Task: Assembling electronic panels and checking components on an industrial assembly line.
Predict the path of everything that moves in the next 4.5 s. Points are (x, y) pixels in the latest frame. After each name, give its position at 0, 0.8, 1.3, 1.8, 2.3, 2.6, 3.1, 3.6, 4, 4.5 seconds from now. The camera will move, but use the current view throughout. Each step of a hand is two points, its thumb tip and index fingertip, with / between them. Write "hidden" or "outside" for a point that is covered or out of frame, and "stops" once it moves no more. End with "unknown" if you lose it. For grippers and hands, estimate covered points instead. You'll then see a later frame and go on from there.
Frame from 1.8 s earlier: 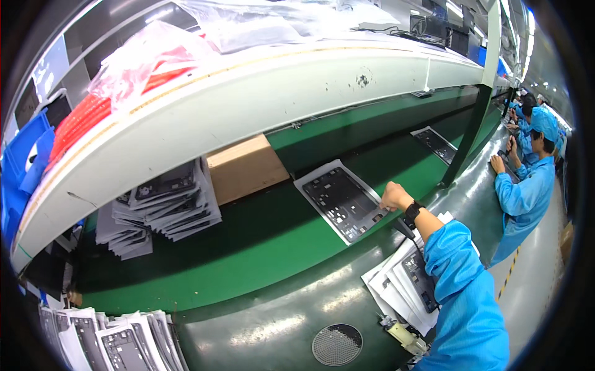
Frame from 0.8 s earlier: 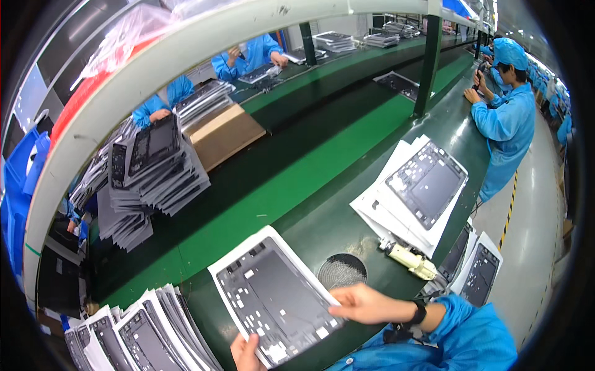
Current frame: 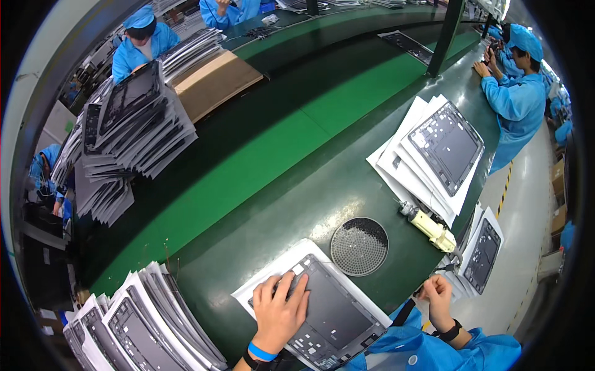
black electronic panel on white protective sheet: (321, 313) (318, 304) (320, 298) (317, 297) (316, 295) (313, 295) (305, 302) (306, 302) (307, 303) (312, 297)
pale yellow electric screwdriver: (431, 229) (424, 211) (425, 198) (286, 203) (277, 209) (263, 216) (178, 257) (200, 269) (205, 265) (265, 235)
right hand: (426, 282)/(422, 284) (492, 212)/(467, 187) (493, 222)/(445, 192) (448, 274)/(366, 233) (430, 273)/(356, 232) (426, 278)/(354, 234) (355, 320)/(308, 269) (367, 319)/(300, 263) (322, 302)/(302, 258) (432, 285)/(358, 231)

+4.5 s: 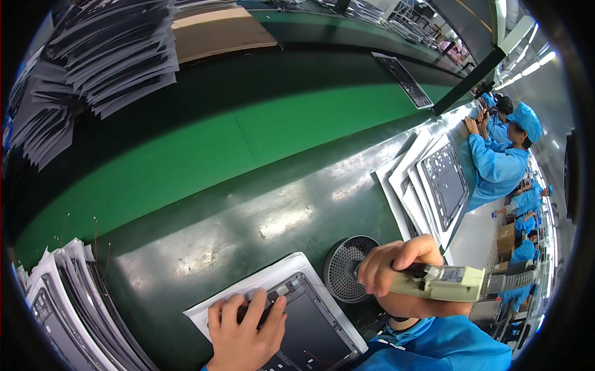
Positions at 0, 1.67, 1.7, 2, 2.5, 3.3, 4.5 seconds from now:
black electronic panel on white protective sheet: (296, 325) (300, 329) (300, 329) (297, 331) (290, 340) (295, 328) hidden
pale yellow electric screwdriver: (437, 282) (350, 344) (347, 346) (329, 352) (356, 357) (425, 263) (428, 266)
left hand: (280, 318)/(283, 300) (280, 314)/(280, 305) (280, 315)/(279, 305) (282, 317)/(276, 308) (273, 313)/(274, 306) (266, 337)/(264, 322) unknown
right hand: (472, 315)/(404, 260) outside/(301, 312) outside/(300, 310) outside/(290, 312) (371, 355)/(278, 293) (415, 247)/(396, 250) (323, 346)/(324, 327)

